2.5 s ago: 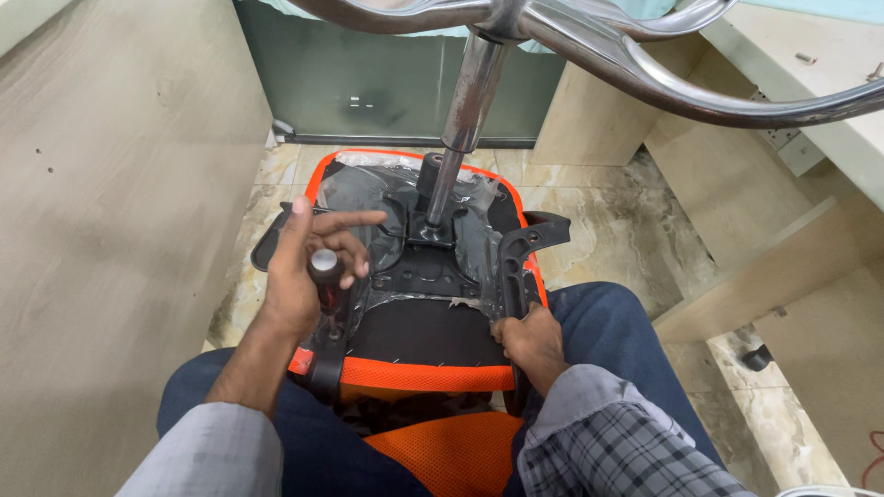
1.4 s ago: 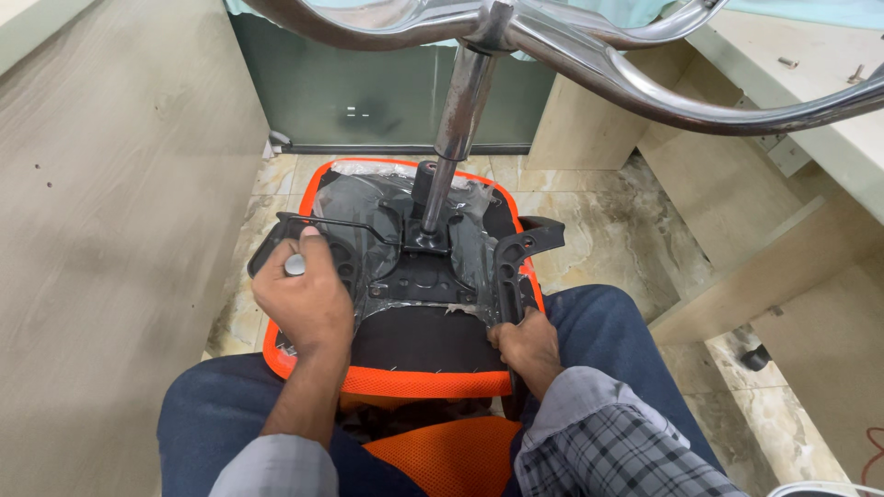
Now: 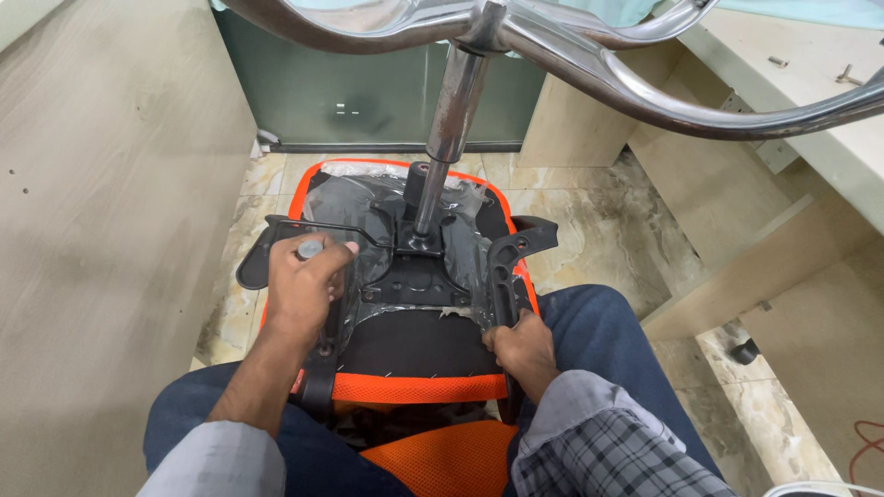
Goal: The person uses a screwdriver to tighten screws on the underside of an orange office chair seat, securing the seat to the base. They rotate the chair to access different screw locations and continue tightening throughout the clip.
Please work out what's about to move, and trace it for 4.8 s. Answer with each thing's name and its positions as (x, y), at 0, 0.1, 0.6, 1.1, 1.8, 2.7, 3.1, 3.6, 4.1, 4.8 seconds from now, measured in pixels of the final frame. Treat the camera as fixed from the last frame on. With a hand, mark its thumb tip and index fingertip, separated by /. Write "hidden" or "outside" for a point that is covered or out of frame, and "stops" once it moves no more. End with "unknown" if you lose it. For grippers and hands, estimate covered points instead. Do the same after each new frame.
red and black screwdriver: (314, 262) (311, 265) (261, 286) (264, 325) (282, 334) (353, 340) (360, 369) (353, 372) (352, 371) (370, 359)
left hand: (350, 248)/(329, 277) (344, 248)/(327, 278) (297, 250)/(284, 292) (268, 263)/(262, 305) (236, 266)/(243, 289) (340, 302)/(329, 315) (355, 319)/(331, 310) (347, 323)/(340, 332) (347, 323)/(340, 335) (362, 314)/(357, 327)
right hand: (490, 337)/(502, 333) (489, 338)/(502, 335) (489, 337)/(501, 332) (487, 342)/(499, 332) (483, 339)/(509, 318) (484, 348)/(504, 330) (486, 350)/(513, 331) (487, 349)/(517, 319) (474, 311)/(510, 272) (349, 366)/(360, 342)

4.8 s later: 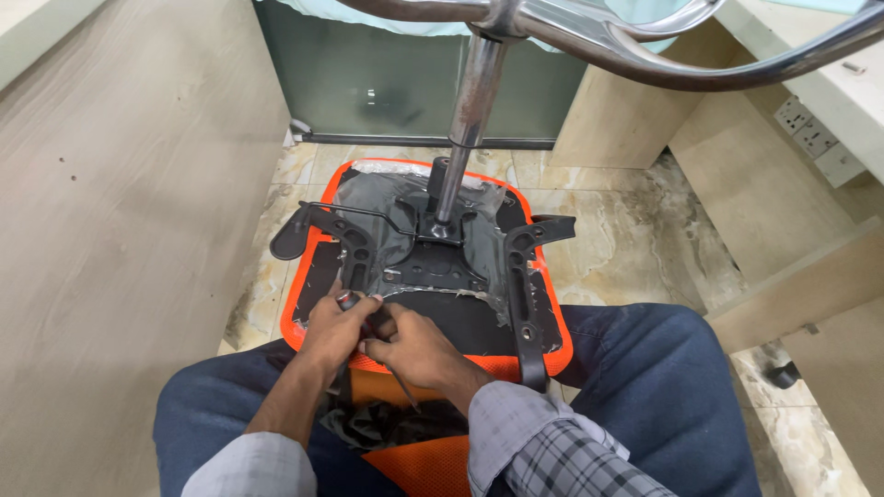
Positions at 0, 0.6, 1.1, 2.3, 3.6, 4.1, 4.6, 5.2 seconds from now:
red and black screwdriver: (384, 345) (521, 270) (532, 272) (529, 283) (522, 275) (523, 271) (522, 275) (528, 269)
left hand: (378, 300)/(372, 313) (356, 288)/(342, 284) (375, 329)/(339, 291) (361, 316)/(322, 273) (370, 299)/(313, 278) (372, 298)/(315, 276) (371, 297)/(316, 279) (280, 186)/(305, 159)
right hand: (362, 350)/(375, 328) (507, 282)/(515, 273) (495, 278)/(512, 294) (492, 306)/(510, 306) (492, 298)/(501, 294) (493, 296)/(498, 289) (493, 300)/(501, 295) (497, 295)/(509, 294)

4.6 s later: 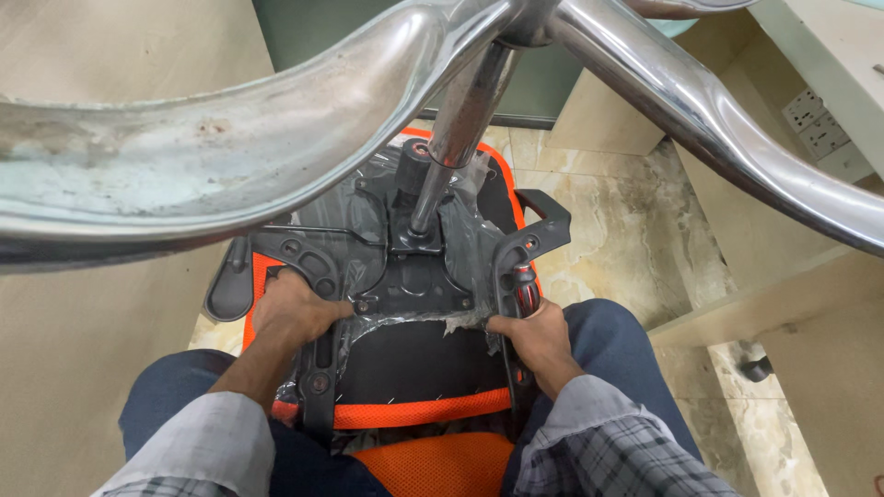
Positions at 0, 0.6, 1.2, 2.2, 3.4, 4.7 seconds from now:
orange and black office chair: (414, 265) (415, 258) (409, 281) (421, 301) outside outside
red and black screwdriver: (526, 295) (533, 289) (537, 287) (550, 269) (415, 273) (407, 304)
left hand: (353, 312)/(290, 286) (217, 228)/(257, 176) (265, 223)/(151, 174) unknown
right hand: (492, 323)/(501, 316) (496, 317)/(509, 313) (498, 314)/(512, 310) (527, 277)/(540, 270) (399, 272)/(411, 251) (423, 270)/(423, 263)

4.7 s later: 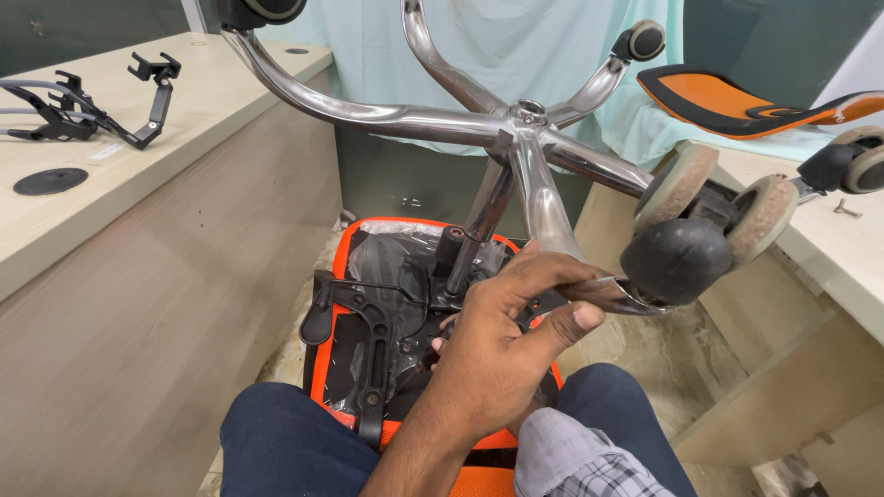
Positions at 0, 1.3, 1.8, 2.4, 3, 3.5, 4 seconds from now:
red and black screwdriver: (445, 338) (538, 342) (510, 316) (539, 289) (527, 262) (523, 246) (520, 235)
left hand: (604, 316)/(610, 288) (548, 329)/(566, 238) (556, 266)/(548, 195) (473, 336)/(459, 268) (397, 446)/(407, 390) (375, 435)/(394, 382) (378, 420)/(398, 370)
right hand: (456, 311)/(456, 314) (545, 221)/(528, 229) (544, 194)/(531, 199) (551, 191)/(523, 202) (532, 181)/(503, 192) (521, 183)/(500, 191) (519, 181)/(501, 190)

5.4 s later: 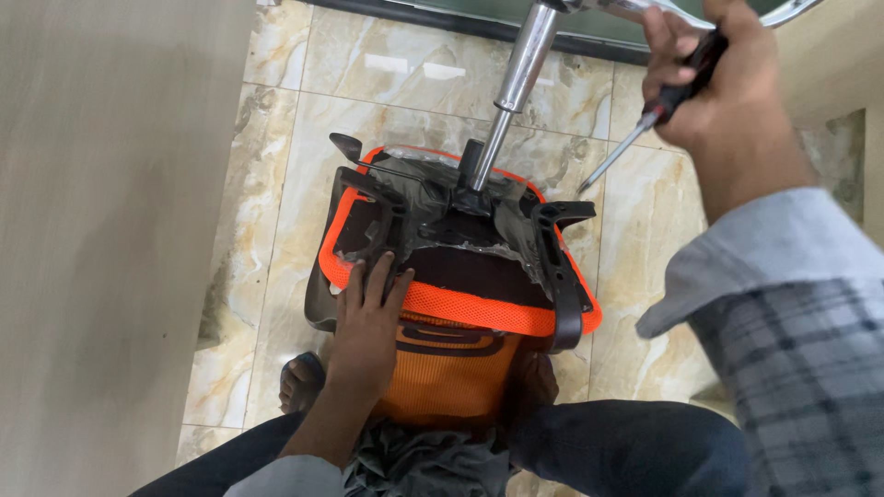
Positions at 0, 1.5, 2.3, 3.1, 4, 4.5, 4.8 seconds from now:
orange and black office chair: (463, 228) (467, 221) (455, 189) (467, 208) (467, 208) (467, 208) (469, 224)
red and black screwdriver: (658, 110) (577, 327) (545, 239) (482, 277) (493, 348) (565, 324) (551, 310)
left hand: (383, 325)/(407, 269) (373, 298)/(364, 259) (409, 331)/(391, 283) (435, 330)/(421, 303) (440, 342)/(438, 315) (349, 339)/(315, 301) (373, 323)/(339, 268)
right hand: (716, 15)/(681, 29) (558, 326)/(567, 285) (555, 204)/(550, 208) (488, 254)/(485, 265) (483, 368)/(488, 368) (530, 316)/(538, 316) (521, 305)/(526, 305)

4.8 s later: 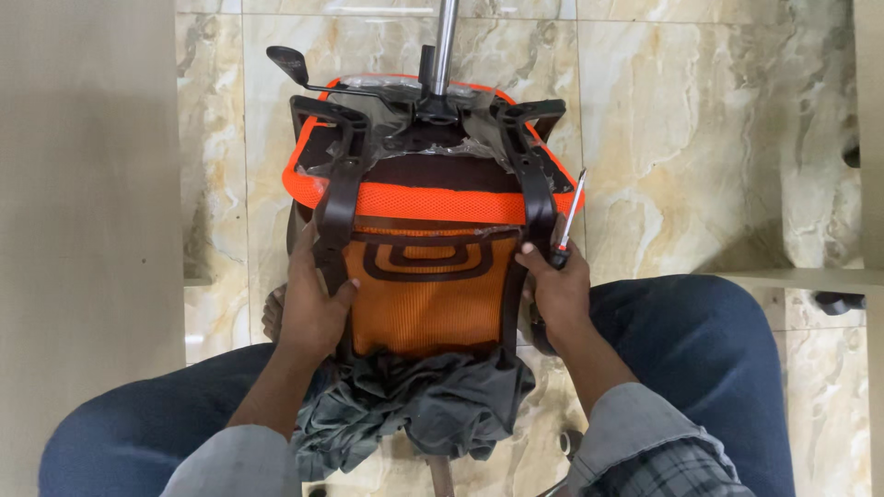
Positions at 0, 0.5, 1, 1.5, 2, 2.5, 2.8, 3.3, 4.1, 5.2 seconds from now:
orange and black office chair: (432, 155) (423, 160) (425, 165) (460, 153) (461, 167) (455, 194) (459, 189) (473, 177) (503, 157) (484, 163)
red and black screwdriver: (561, 248) (575, 207) (594, 203) (619, 229) (591, 254) (587, 276) (590, 272) (604, 282) (698, 229) (645, 224)
left hand: (354, 282)/(306, 224) (358, 254)/(314, 223) (356, 247)/(329, 212) (388, 210)/(347, 166) (396, 218)/(375, 135) (539, 383)/(499, 301) (550, 303)/(498, 262) (528, 299)/(515, 265) (381, 348)/(321, 330) (272, 300)/(256, 287)
right hand: (525, 246)/(532, 245) (529, 240)/(565, 220) (533, 242)/(552, 221) (547, 247)/(566, 243) (517, 250)/(536, 253) (536, 244)/(544, 257) (558, 232)/(557, 249) (588, 234)/(575, 249) (690, 174)/(690, 178) (645, 172)/(633, 196)

